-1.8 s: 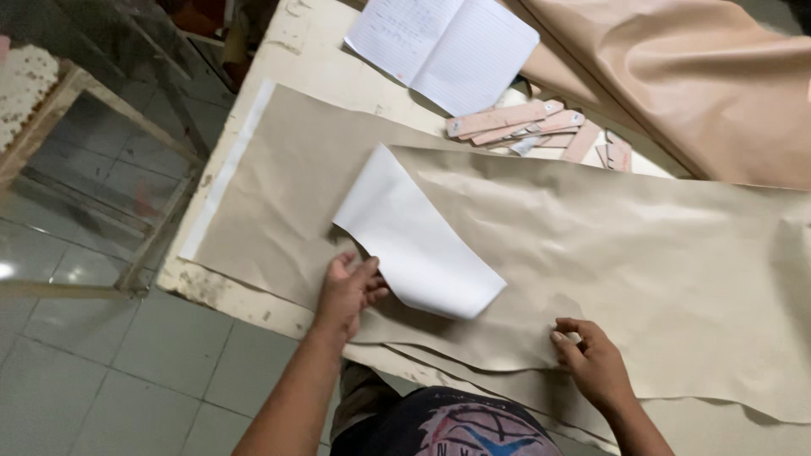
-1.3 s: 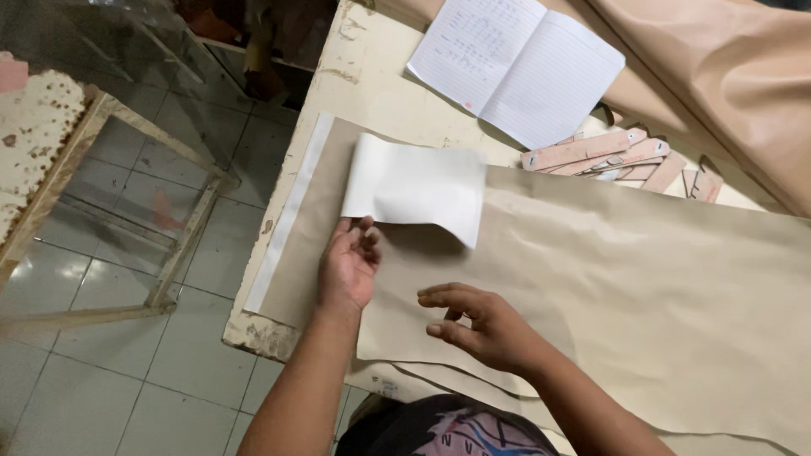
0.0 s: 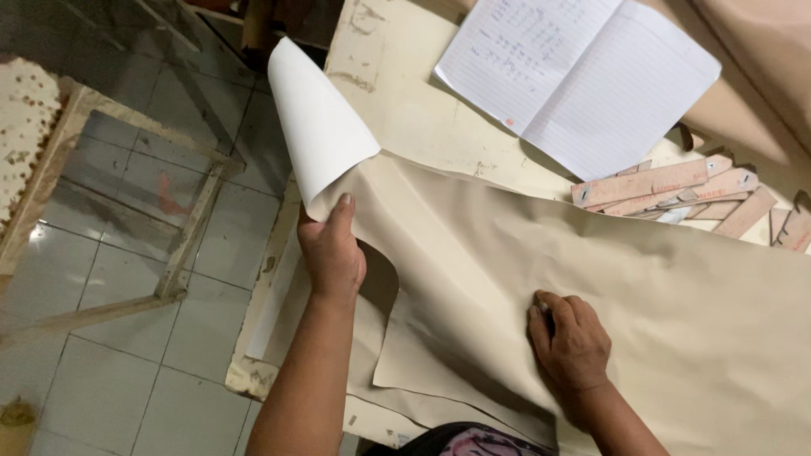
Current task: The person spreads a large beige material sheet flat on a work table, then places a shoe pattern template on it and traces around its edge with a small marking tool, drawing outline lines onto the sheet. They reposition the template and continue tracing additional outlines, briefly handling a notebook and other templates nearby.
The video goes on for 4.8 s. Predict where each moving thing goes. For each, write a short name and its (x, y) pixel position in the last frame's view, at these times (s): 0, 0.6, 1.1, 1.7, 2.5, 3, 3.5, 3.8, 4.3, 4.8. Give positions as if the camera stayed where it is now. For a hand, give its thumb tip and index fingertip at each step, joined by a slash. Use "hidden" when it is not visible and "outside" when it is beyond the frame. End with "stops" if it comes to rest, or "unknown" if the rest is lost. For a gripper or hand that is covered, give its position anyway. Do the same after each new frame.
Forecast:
beige leather sheet with curved cut-out: (659, 329) (759, 382) (636, 310) (632, 286) outside outside outside outside outside outside
left hand: (346, 201)/(338, 181) (412, 324)/(404, 296) (388, 252)/(359, 208) (435, 293)/(421, 281) (512, 352)/(507, 352) (656, 407)/(655, 403) outside outside outside outside
right hand: (533, 309)/(540, 295) (553, 338)/(558, 322) outside outside outside outside outside outside outside outside

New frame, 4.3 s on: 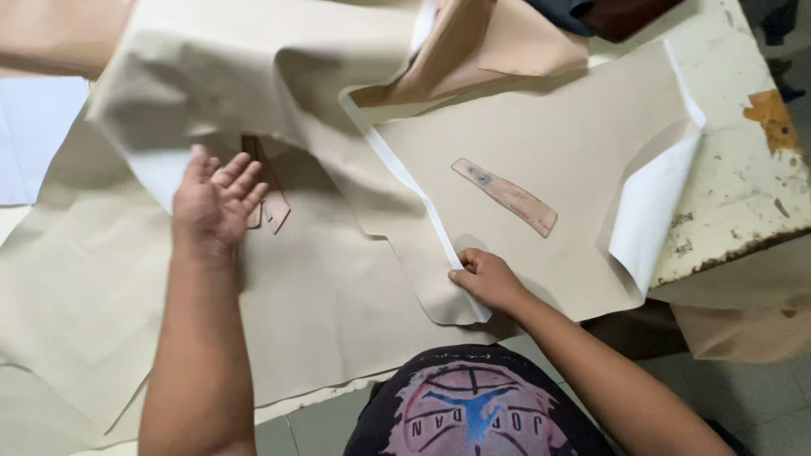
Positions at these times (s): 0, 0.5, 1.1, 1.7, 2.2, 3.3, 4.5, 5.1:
beige leather sheet with curved cut-out: (190, 89) (171, 115) (387, 51) stops
long rectangular beige leather sheet: (304, 304) (304, 304) (295, 311) (626, 179) (594, 175) (559, 188) (575, 169) (283, 319)
left hand: (195, 137)/(222, 143) (417, 276)/(415, 242) (394, 279)/(386, 243) (383, 282)/(375, 248) (382, 284)/(373, 251) (381, 288)/(372, 252) (381, 291)/(372, 257) (390, 290)/(382, 257)
right hand: (442, 270)/(443, 266) (434, 295)/(450, 280) (688, 263)/(714, 255) (743, 291)/(734, 281) (699, 285)/(696, 298) (649, 315)/(645, 315) (709, 249)/(709, 229) (588, 210)/(602, 184)

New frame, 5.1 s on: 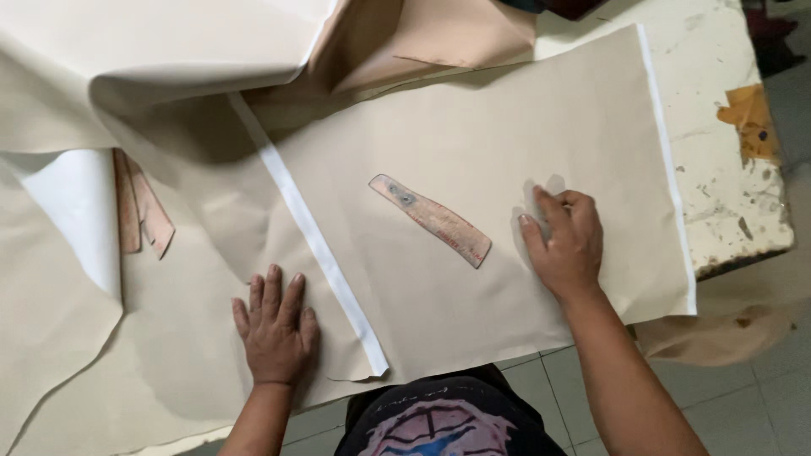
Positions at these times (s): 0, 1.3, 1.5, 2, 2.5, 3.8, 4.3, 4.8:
beige leather sheet with curved cut-out: (76, 89) (76, 89) (76, 89) (76, 89) (76, 89) (3, 176) (139, 179) (250, 182)
tapered pink pattern template: (432, 219) (328, 310) (330, 309) (337, 305) (335, 306) (431, 174) hidden hidden
left hand: (310, 306)/(300, 270) (326, 329)/(313, 293) (331, 339)/(315, 298) (337, 340)/(317, 296) (336, 343)/(318, 298) (83, 368)/(30, 360) (197, 323)/(166, 295) (196, 317)/(174, 293)
right hand: (530, 218)/(545, 189) (360, 337)/(372, 333) (359, 337)/(369, 327) (375, 353)/(376, 324) (355, 360)/(376, 317) (452, 221)/(471, 201) unknown

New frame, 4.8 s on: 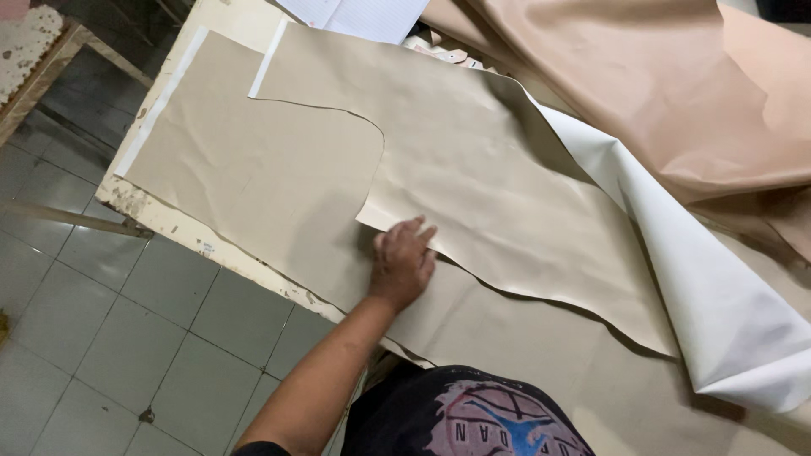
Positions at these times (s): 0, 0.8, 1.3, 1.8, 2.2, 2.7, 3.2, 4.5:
beige leather sheet with curved cut-out: (558, 209) (518, 204) stops
tapered pink pattern template: hidden (385, 190) (382, 186) (380, 185) (376, 182) (375, 180) (372, 174) (372, 174)
left hand: (433, 256)/(433, 228) (376, 226)/(390, 189) (377, 223)/(389, 188) (377, 225)/(389, 188) (378, 223)/(389, 187) (377, 226)/(392, 202) (388, 247)/(405, 220) (385, 235)/(401, 219)
right hand: (769, 323)/(771, 321) (389, 222)/(400, 224) (390, 230)/(398, 206) (387, 231)/(397, 205) (384, 229)/(393, 202) (384, 230)/(393, 202) (378, 184)/(385, 184) (378, 137)/(383, 138)

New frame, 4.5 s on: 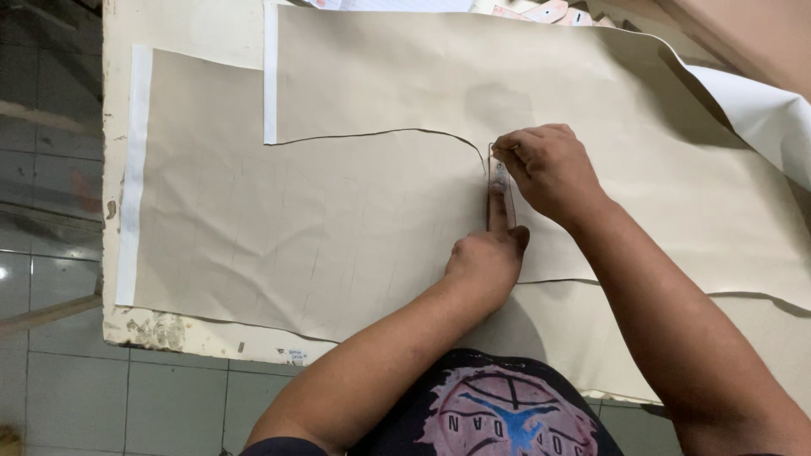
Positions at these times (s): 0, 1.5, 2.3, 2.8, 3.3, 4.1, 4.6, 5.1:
small thin marking awl: (494, 148) (528, 243) (508, 289) (499, 262) (512, 259) (532, 177) (559, 178) (614, 213)
left hand: (494, 259)/(503, 231) (477, 245)/(494, 188) (487, 254)/(503, 183) (494, 213)/(501, 196) (493, 220)/(492, 201) (496, 233)/(497, 195) (497, 235)/(496, 185) (494, 235)/(487, 184)
right hand: (486, 154)/(489, 151) (526, 251)/(525, 243) (507, 296)/(505, 286) (497, 262)/(496, 254) (509, 259)/(510, 250) (518, 168)/(517, 162) (536, 174)/(527, 172) (621, 218)/(609, 203)

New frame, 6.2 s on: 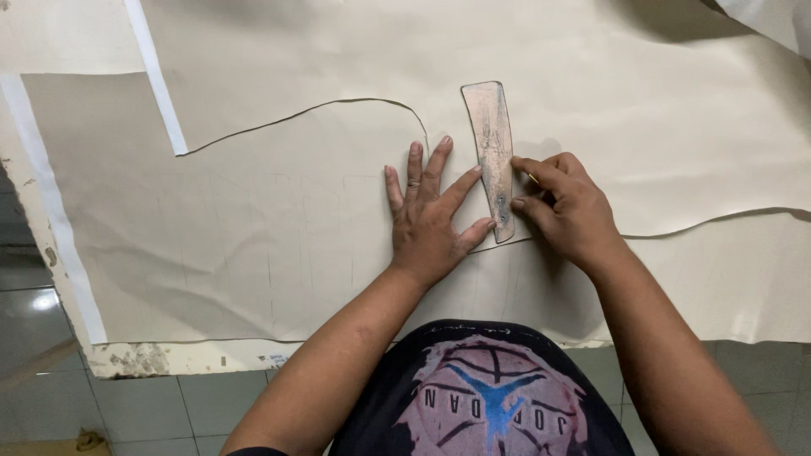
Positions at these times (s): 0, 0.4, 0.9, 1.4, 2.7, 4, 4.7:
small thin marking awl: (532, 181) hidden hidden hidden (475, 78) (528, 227) (509, 252)
left hand: (490, 227)/(480, 174) (488, 227)/(470, 185) (490, 228)/(482, 193) (492, 226)/(495, 196) (498, 208)/(494, 202) (493, 210)/(492, 197) (492, 217)/(498, 170)
right hand: (510, 200)/(510, 157) (509, 203)/(514, 161) (512, 205)/(514, 164) (523, 164)/(520, 150) (464, 77)/(466, 74) (532, 240)/(534, 231) (516, 260)/(515, 253)

